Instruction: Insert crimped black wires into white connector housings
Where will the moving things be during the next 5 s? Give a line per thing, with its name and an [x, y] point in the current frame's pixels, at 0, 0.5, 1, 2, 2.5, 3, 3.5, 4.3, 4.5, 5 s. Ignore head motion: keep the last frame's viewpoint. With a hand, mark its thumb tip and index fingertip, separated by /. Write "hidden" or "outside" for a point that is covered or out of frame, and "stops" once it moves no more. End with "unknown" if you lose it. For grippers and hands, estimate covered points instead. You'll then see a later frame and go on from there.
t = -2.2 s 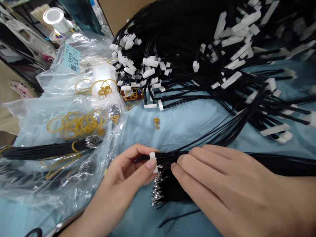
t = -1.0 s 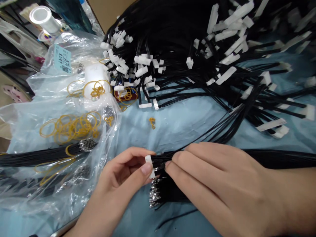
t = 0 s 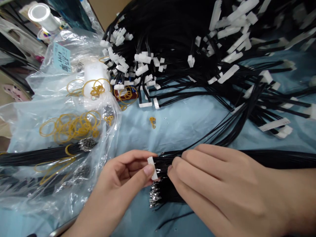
left hand: [158, 162]/[157, 156] [160, 164]/[157, 157] [164, 168]/[160, 160] [157, 162]/[156, 156] [159, 165]/[158, 157] [163, 170]/[158, 161] [161, 168]/[159, 159] [163, 173]/[168, 166] [157, 164]/[158, 156] [161, 167]/[162, 158]
right hand: [183, 188]/[172, 184] [183, 204]/[169, 190] [180, 198]/[171, 187] [189, 175]/[170, 174] [188, 175]/[169, 177] [177, 167]/[172, 182] [179, 167]/[174, 174] [174, 173]/[173, 179] [206, 179]/[185, 182] [181, 169]/[175, 177]

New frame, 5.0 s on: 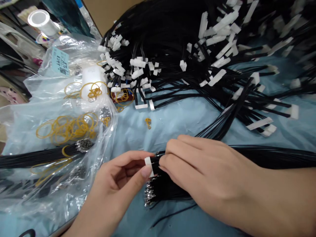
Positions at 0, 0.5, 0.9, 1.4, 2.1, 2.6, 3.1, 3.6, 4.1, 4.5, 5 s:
crimped black wire: hidden hidden hidden hidden [167, 158] [166, 160] [166, 163] stops
left hand: [155, 165]/[156, 156] [160, 172]/[168, 162] [161, 173]/[172, 163] [153, 162]/[153, 154] [151, 162]/[149, 150] [153, 163]/[152, 152] [155, 162]/[154, 152] [155, 164]/[156, 155] [154, 165]/[153, 155] [152, 164]/[152, 155] [153, 167]/[154, 156]
right hand: [172, 165]/[168, 174] [173, 176]/[168, 175] [165, 184]/[162, 173] [191, 179]/[177, 183] [189, 160]/[180, 169] [186, 167]/[186, 178] [186, 166]/[185, 177] [176, 162]/[188, 177] [186, 169]/[193, 184] [190, 170]/[184, 185] [178, 166]/[190, 179]

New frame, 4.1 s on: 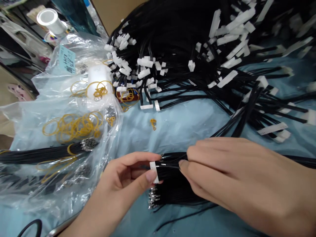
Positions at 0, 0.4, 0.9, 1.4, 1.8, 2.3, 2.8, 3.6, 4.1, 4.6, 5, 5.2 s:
white connector housing with black wires: [154, 172] [153, 172] [154, 174] [154, 174] [154, 172] [155, 176] [157, 181] [155, 177] [155, 178] [156, 178] stops
crimped black wire: [173, 167] [171, 166] [171, 168] [169, 168] [169, 171] [169, 172] [170, 173] [172, 181] stops
left hand: [160, 168]/[159, 157] [158, 167]/[158, 157] [159, 169]/[159, 158] [160, 170]/[159, 157] [158, 169]/[157, 158] [160, 172]/[158, 160] [163, 175]/[160, 163] [161, 171]/[158, 160] [161, 172]/[159, 160] [162, 171]/[162, 160] [162, 177]/[160, 163] [161, 177]/[160, 162]
right hand: [194, 173]/[202, 190] [199, 176]/[191, 190] [186, 171]/[198, 184] [188, 172]/[194, 183] [186, 179]/[184, 181] [193, 186]/[189, 197] [194, 190]/[186, 197] [175, 231]/[186, 202] [171, 221]/[184, 199] [183, 193]/[191, 197] [182, 181]/[192, 197] [181, 179]/[184, 187]

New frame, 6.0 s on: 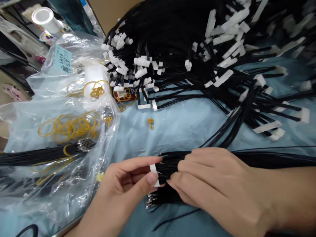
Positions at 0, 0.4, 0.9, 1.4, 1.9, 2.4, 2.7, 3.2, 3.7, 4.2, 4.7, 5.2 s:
white connector housing with black wires: [155, 175] [155, 173] [155, 173] [154, 174] [150, 170] [150, 171] [151, 171] [153, 173] stops
crimped black wire: [165, 177] [164, 174] [163, 173] [162, 174] [165, 164] [179, 157] [173, 160] [160, 167] [161, 171] stops
left hand: [159, 170]/[157, 151] [159, 173]/[157, 157] [161, 172]/[162, 159] [161, 173]/[163, 160] [156, 163]/[155, 144] [154, 170]/[155, 155] [156, 169]/[156, 155] [157, 172]/[157, 158] [158, 172]/[158, 158] [157, 171]/[156, 158] [158, 171]/[157, 160] [159, 170]/[158, 158]
right hand: [183, 186]/[180, 189] [175, 174]/[180, 182] [180, 191]/[167, 185] [184, 194]/[171, 187] [196, 178]/[180, 182] [182, 151]/[174, 143] [181, 149]/[181, 164] [189, 179]/[160, 174] [187, 177]/[164, 178] [188, 181]/[164, 181] [201, 196]/[184, 198] [191, 185]/[177, 191]

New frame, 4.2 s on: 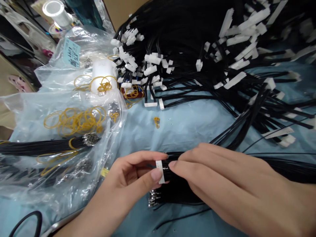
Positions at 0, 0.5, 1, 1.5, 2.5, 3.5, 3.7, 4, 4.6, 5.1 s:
white connector housing with black wires: [160, 172] [161, 172] [161, 171] [162, 174] [154, 165] [156, 167] [156, 168] [158, 168] [157, 167] [151, 159]
crimped black wire: [168, 168] [170, 170] [170, 170] [171, 175] hidden hidden hidden hidden hidden hidden
left hand: [164, 169]/[162, 156] [165, 170]/[163, 159] [165, 168]/[164, 156] [165, 174]/[163, 160] [159, 162]/[159, 153] [160, 165]/[160, 154] [161, 165]/[160, 155] [162, 164]/[165, 155] [164, 166]/[163, 154] [156, 156]/[157, 146]
right hand: [200, 180]/[171, 179] [216, 196]/[192, 198] [206, 185]/[185, 190] [191, 186]/[176, 191] [203, 187]/[191, 195] [185, 170]/[180, 173] [184, 170]/[179, 171] [188, 173]/[176, 173] [196, 192]/[183, 193] [205, 177]/[183, 184]

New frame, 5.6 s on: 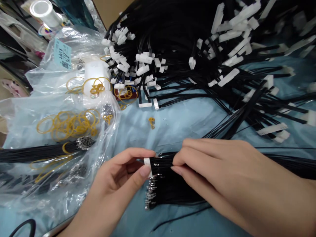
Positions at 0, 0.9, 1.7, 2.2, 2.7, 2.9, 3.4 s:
white connector housing with black wires: [148, 167] [150, 169] [151, 171] [152, 171] [153, 173] [152, 175] [95, 160]
left hand: [153, 164]/[153, 156] [157, 165]/[159, 157] [152, 157]/[156, 145] [156, 169]/[156, 155] [159, 170]/[166, 159] [157, 172]/[161, 159] [91, 159]/[95, 134]
right hand: [189, 166]/[183, 175] [184, 167]/[183, 184] [184, 171]/[183, 184] [183, 171]/[182, 181] [175, 169]/[178, 181] [173, 172]/[174, 179] [204, 134]/[196, 136]

